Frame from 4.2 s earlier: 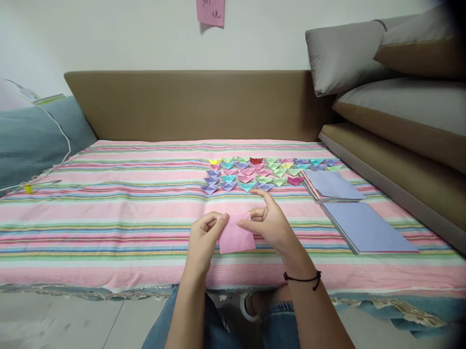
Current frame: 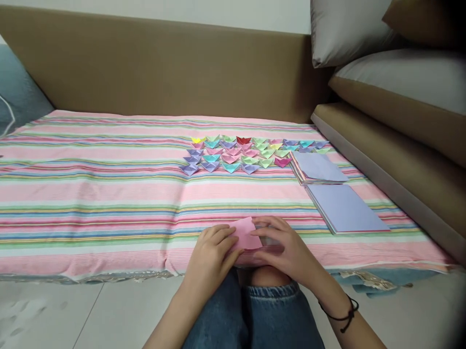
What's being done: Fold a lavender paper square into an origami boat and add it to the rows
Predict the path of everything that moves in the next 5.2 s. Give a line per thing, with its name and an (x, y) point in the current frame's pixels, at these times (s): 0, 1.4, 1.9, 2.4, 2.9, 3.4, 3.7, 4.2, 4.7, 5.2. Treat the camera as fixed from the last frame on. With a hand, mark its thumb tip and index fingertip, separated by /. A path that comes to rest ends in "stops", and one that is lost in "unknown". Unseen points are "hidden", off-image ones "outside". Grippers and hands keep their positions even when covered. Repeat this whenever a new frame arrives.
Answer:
pink origami paper: (245, 234) (242, 233) (245, 241) (248, 240) (245, 240) (246, 241) (247, 238) (246, 239) (247, 244) (255, 240)
left hand: (241, 248)/(242, 240) (239, 251)/(246, 248) (243, 246)/(242, 243) (245, 242)/(240, 221) (235, 254)/(238, 246) (236, 238)/(234, 240) (234, 236)/(231, 239) (235, 251)/(238, 242) (251, 260)/(252, 234) (248, 245)/(253, 245)
right hand: (258, 249)/(250, 236) (260, 248)/(242, 236) (250, 245)/(250, 241) (258, 239)/(258, 224) (261, 248)/(251, 245) (257, 236)/(257, 238) (255, 228)/(259, 236) (255, 252)/(250, 242) (260, 242)/(254, 245) (265, 235)/(259, 239)

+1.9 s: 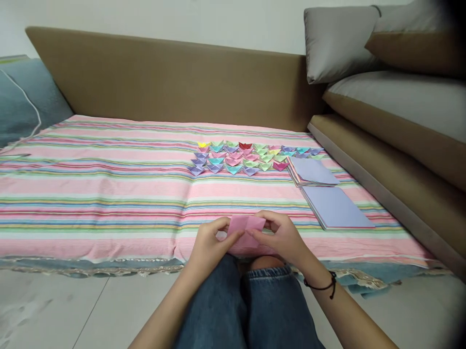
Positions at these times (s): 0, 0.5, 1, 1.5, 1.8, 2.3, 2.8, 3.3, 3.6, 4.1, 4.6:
left hand: (244, 231)/(243, 230) (246, 228)/(242, 212) (236, 242)/(240, 236) (237, 229)/(236, 231) (236, 228)/(233, 231) (236, 240)/(239, 233) (251, 246)/(252, 224) (248, 230)/(252, 231) (245, 248)/(250, 237) (239, 241)/(244, 238) (234, 233)/(237, 234)
right hand: (250, 230)/(250, 228) (257, 226)/(257, 215) (259, 239)/(251, 235) (257, 228)/(256, 230) (254, 221)/(258, 228) (254, 242)/(250, 233) (259, 231)/(254, 234) (263, 223)/(257, 226) (260, 231)/(255, 235) (257, 250)/(255, 237) (259, 236)/(257, 235)

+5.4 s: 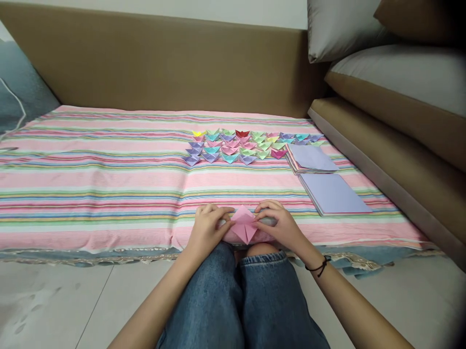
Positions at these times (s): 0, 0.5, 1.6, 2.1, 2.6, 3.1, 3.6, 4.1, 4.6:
left hand: (234, 222)/(236, 211) (233, 220)/(230, 209) (234, 217)/(239, 209) (240, 220)/(246, 210) (241, 220)/(245, 211) (240, 220)/(245, 211) (239, 220)/(241, 201) (236, 219)/(232, 197) (220, 220)/(230, 209)
right hand: (252, 223)/(253, 222) (252, 217)/(257, 223) (251, 214)/(259, 221) (252, 213)/(261, 217) (252, 219)/(259, 213) (260, 210)/(253, 210) (249, 217)/(244, 211) stops

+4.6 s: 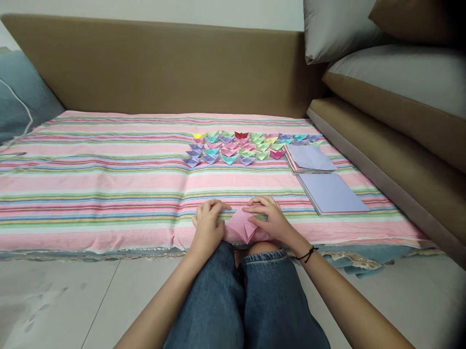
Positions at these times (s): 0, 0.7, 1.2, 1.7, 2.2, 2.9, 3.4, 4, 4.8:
pink origami paper: (242, 225) (245, 222) (241, 236) (242, 253) (239, 244) (247, 250) (242, 224) stops
left hand: (220, 221)/(230, 210) (241, 222)/(238, 220) (239, 234)/(213, 213) (220, 254)/(195, 224) (249, 268)/(238, 239) (233, 247)/(228, 232) (232, 231)/(237, 221) (234, 223)/(236, 223) (233, 219)/(230, 220)
right hand: (249, 218)/(242, 211) (249, 222)/(250, 206) (250, 236)/(260, 207) (255, 253)/(270, 218) (258, 245)/(256, 239) (263, 244)/(273, 233) (252, 221)/(245, 218) (254, 225)/(249, 219) (250, 215)/(252, 219)

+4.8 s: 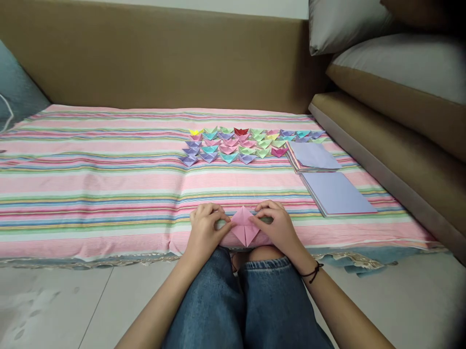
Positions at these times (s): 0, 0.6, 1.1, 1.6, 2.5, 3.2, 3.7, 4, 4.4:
pink origami paper: (245, 226) (244, 226) (244, 226) (246, 224) (244, 225) (245, 228) (246, 218) (247, 208) (240, 175)
left hand: (234, 222)/(230, 223) (230, 220)/(227, 226) (229, 219)/(226, 223) (245, 242)/(250, 231) (236, 236)/(237, 228) (235, 226)/(232, 214) (247, 221)/(231, 197) (251, 214)/(231, 184) (246, 175)/(213, 150)
right hand: (251, 217)/(254, 222) (252, 217)/(255, 222) (252, 216)/(257, 221) (253, 216)/(259, 214) (258, 220)/(261, 214) (252, 222)/(249, 216) (249, 217)/(255, 197) (252, 213)/(262, 190) (247, 177)/(262, 148)

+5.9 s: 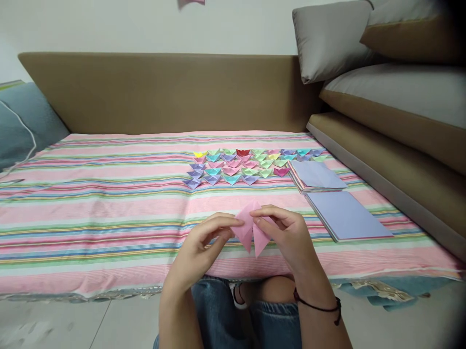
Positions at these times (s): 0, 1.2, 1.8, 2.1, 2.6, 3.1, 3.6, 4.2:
left hand: (232, 232)/(244, 224) (246, 221)/(236, 225) (244, 220)/(231, 217) (238, 217)/(230, 205) (252, 220)/(229, 201) (251, 219)/(223, 202) (250, 219)/(224, 203) (239, 218)/(224, 204)
right hand: (255, 218)/(252, 216) (250, 215)/(251, 217) (250, 213)/(268, 206) (251, 211)/(270, 206) (254, 210)/(272, 205) (253, 210)/(268, 200) (248, 214)/(264, 197) (251, 214)/(269, 199)

